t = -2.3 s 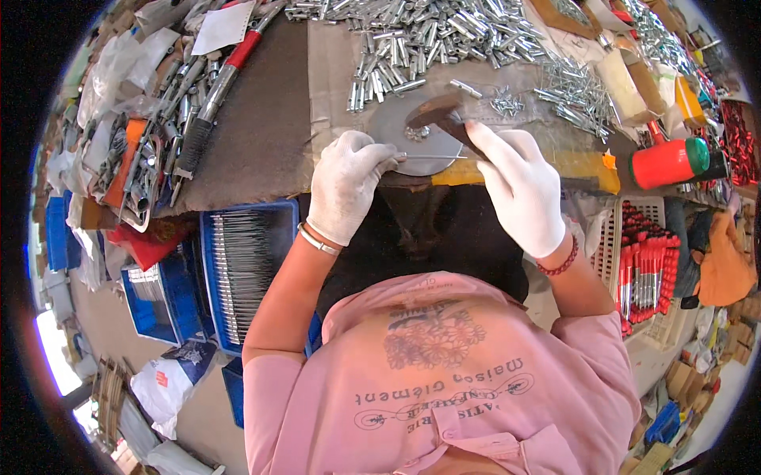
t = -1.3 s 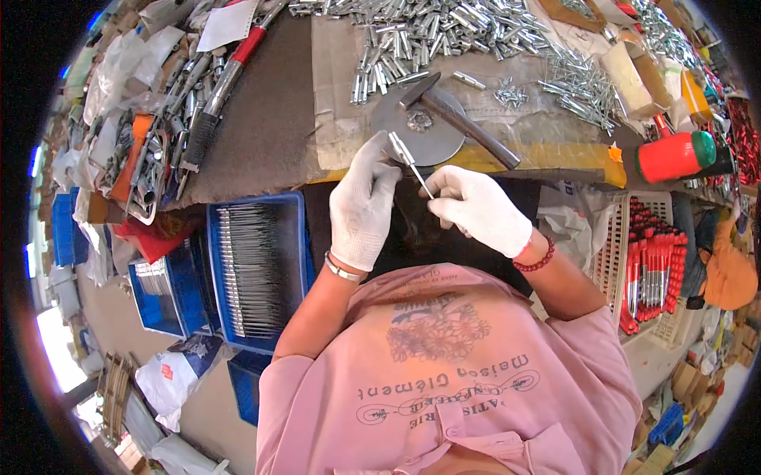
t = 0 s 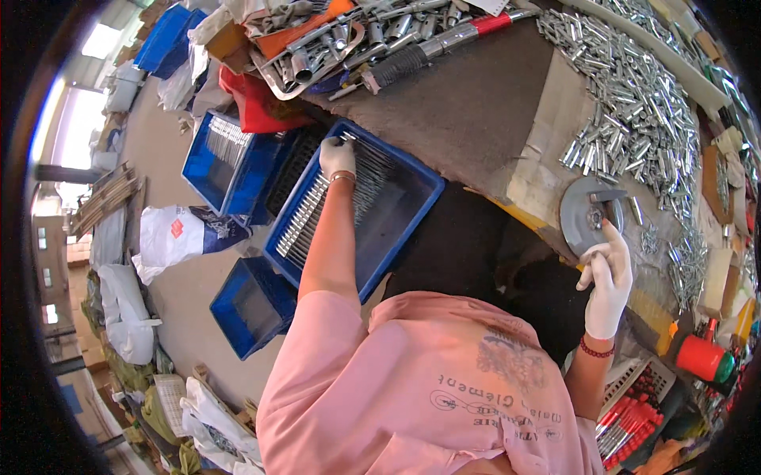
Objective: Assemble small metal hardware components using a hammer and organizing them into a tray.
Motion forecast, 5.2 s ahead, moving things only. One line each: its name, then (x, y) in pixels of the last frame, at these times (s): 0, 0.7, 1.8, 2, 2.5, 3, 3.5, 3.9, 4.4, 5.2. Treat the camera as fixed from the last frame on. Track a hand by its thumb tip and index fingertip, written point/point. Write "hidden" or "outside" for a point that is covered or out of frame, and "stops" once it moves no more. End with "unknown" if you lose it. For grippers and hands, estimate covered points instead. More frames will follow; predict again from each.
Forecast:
short silver metal sleeve: hidden (560, 151) (563, 217) (565, 217) (559, 218) stops
thin metal rod: hidden hidden hidden (662, 259) (573, 230) (568, 228) (583, 238) stops
left hand: (351, 142)/(338, 138) (544, 167)/(561, 140) (556, 221)/(559, 214) (561, 222)/(565, 215) (557, 222)/(561, 215) (552, 220)/(558, 213) (554, 225)/(557, 220) stops
right hand: (597, 256)/(603, 222) (575, 259)/(572, 236) (667, 270)/(668, 268) (660, 264)/(662, 261) (585, 239)/(584, 239) (580, 235)/(578, 233) (633, 244)/(633, 241) (638, 237)/(636, 230) (636, 237)/(633, 225) (577, 228)/(581, 199)

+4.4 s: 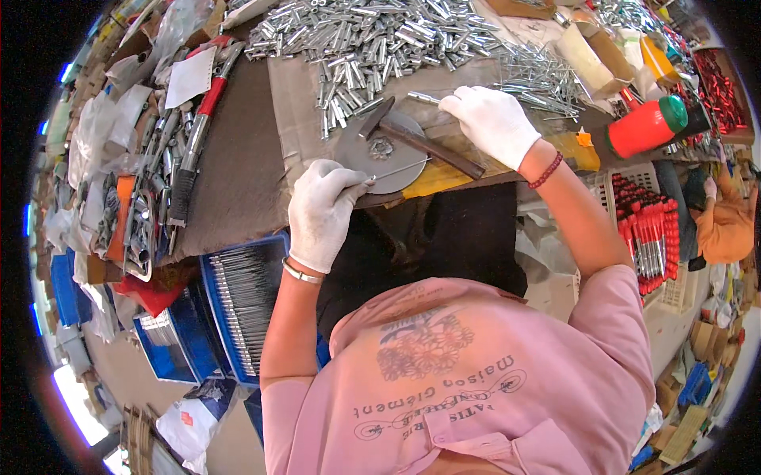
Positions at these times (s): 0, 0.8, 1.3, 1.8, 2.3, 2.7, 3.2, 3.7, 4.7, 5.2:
hammer with dark wooden handle: (419, 142) (419, 142) (413, 132) (402, 155) (401, 132) stops
short silver metal sleeve: (365, 182) (364, 179) (367, 179) (366, 178) (368, 181) (365, 184) (246, 240) (228, 263) hidden hidden
thin metal rod: (402, 169) (402, 168) (402, 167) (388, 170) (391, 198) (387, 215) (284, 260) (234, 254) hidden hidden
short silver metal sleeve: (423, 97) (423, 97) (423, 97) (423, 97) (423, 97) (423, 97) (423, 97) (423, 97) (425, 101) (367, 86)
left hand: (364, 187)/(361, 181) (364, 188)/(362, 179) (364, 185)/(359, 180) (362, 184)/(357, 178) (359, 187)/(354, 172) (366, 205)/(346, 178) (260, 250)/(241, 241) (232, 259)/(221, 263) (410, 95)/(422, 90) (371, 101)/(373, 70)
right hand: (463, 113)/(449, 107) (381, 169)/(351, 150) (437, 145)/(420, 117) (433, 177)/(411, 149) (411, 212)/(410, 204) (398, 235)/(394, 233) (422, 177)/(399, 147) (426, 170)/(406, 145) (406, 196)/(395, 184) (527, 102)/(529, 104)

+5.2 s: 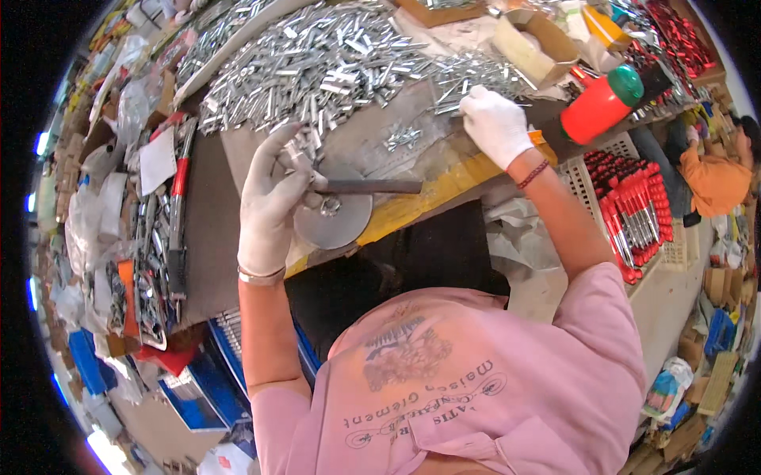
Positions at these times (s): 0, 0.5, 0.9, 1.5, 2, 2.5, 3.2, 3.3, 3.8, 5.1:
hammer with dark wooden handle: (354, 186) (354, 186) (354, 186) (354, 186) (354, 186) (354, 186) (354, 186) (354, 186) (357, 222) (349, 185)
short silver metal sleeve: (297, 157) (320, 232) (320, 232) (324, 234) (325, 234) stops
thin metal rod: (454, 109) (346, 216) (339, 224) (343, 224) (353, 219) (343, 223) (348, 222) (349, 222) hidden (356, 254)
left hand: (304, 170)/(302, 136) (320, 240)/(317, 231) (320, 238)/(315, 227) (326, 240)/(321, 235) (327, 239)/(322, 235) (329, 239)/(323, 237) (328, 238)/(323, 234) (327, 236)/(322, 232) (327, 236)/(321, 232) (326, 255)/(309, 229)
right hand: (470, 111)/(472, 113) (366, 213)/(361, 213) (355, 216)/(353, 216) (362, 208)/(358, 204) (398, 135)/(402, 134) (351, 210)/(344, 207) (347, 225)/(337, 219) (360, 204)/(342, 188) (402, 227)/(369, 213) (374, 270)/(366, 263)

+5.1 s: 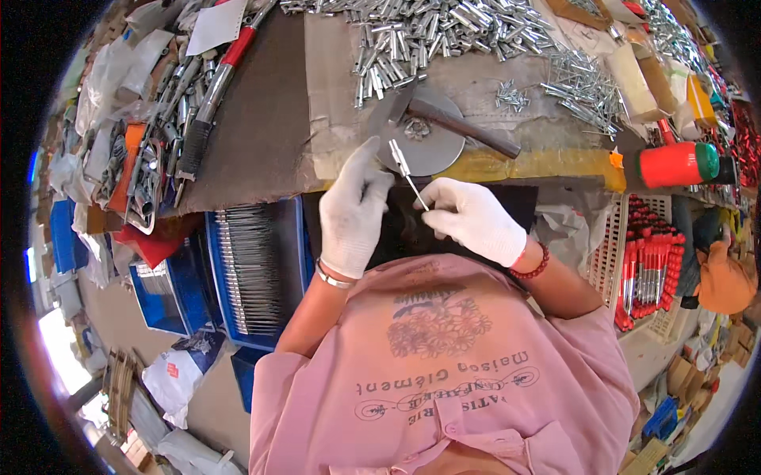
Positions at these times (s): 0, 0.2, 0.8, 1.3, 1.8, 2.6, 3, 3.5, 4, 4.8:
short silver metal sleeve: (398, 157) (386, 164) (242, 224) (232, 219) hidden hidden hidden hidden hidden hidden
thin metal rod: (416, 192) (404, 202) (275, 230) (245, 210) hidden hidden hidden hidden hidden hidden
short silver metal sleeve: hidden hidden hidden hidden hidden (342, 116) (393, 148) (391, 150) (400, 156) (395, 158)
thin metal rod: hidden hidden hidden hidden hidden (554, 104) (488, 124) (414, 149) (411, 155) (434, 153)
left hand: (383, 181)/(375, 147) (381, 189)/(363, 153) (250, 226)/(238, 225) (239, 214)/(228, 220) (284, 119)/(274, 97) (346, 125)/(344, 112) (392, 152)/(391, 147) (392, 157)/(389, 147) (389, 163)/(389, 154) (391, 164)/(389, 158)
right hand: (429, 216)/(421, 206) (413, 229)/(407, 219) (454, 160)/(440, 132) (462, 164)/(445, 135) (441, 176)/(425, 154) (566, 108)/(568, 109) (509, 126)/(505, 119) (436, 154)/(434, 151) (428, 157)/(426, 154) (498, 104)/(497, 103)

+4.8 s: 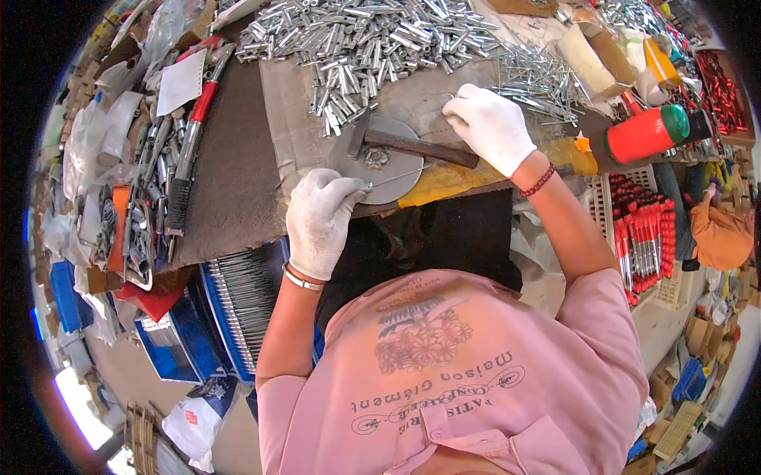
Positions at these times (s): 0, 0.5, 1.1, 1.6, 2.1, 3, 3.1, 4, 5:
hammer with dark wooden handle: (408, 145) (408, 145) (408, 145) (397, 187) (401, 144) stops
short silver metal sleeve: (363, 188) (366, 187) (367, 185) (359, 189) (364, 190) (255, 233) (248, 243) hidden hidden
thin metal rod: (398, 176) (395, 176) (390, 177) (408, 171) (391, 191) (294, 256) (285, 262) hidden hidden
left hand: (360, 194)/(357, 189) (357, 196)/(359, 186) (360, 194)/(357, 186) (359, 195)/(357, 185) (360, 199)/(355, 187) (275, 245)/(254, 233) (264, 253)/(244, 244) (198, 267)/(196, 270) (313, 142)/(313, 123)
right hand: (456, 114)/(454, 114) (382, 180)/(382, 175) (406, 162)/(392, 140) (439, 195)/(414, 180) (414, 197)/(419, 190) (415, 198)/(393, 170) (417, 194)/(395, 168) (415, 197)/(394, 179) (555, 127)/(555, 124)

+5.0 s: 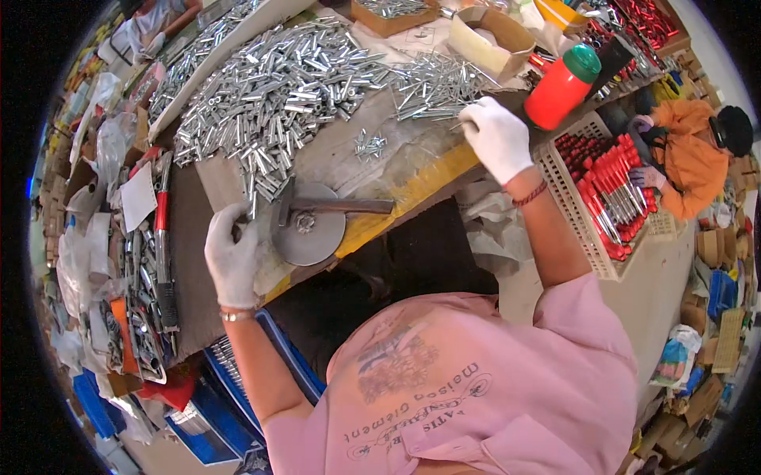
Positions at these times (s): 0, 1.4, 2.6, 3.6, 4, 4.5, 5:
short silver metal sleeve: (251, 210) (295, 246) (303, 252) stops
thin metal rod: (458, 125) (322, 234) (313, 245) (326, 234) (326, 236) (324, 234) (319, 242)
left hand: (252, 224)/(247, 207) (298, 252)/(292, 248) (301, 260)/(297, 254) stops
right hand: (467, 123)/(465, 121) (346, 226)/(341, 227) (335, 235)/(325, 237) (375, 150)/(376, 149) (373, 154)/(375, 151) (334, 205)/(332, 200) (311, 249)/(309, 247)

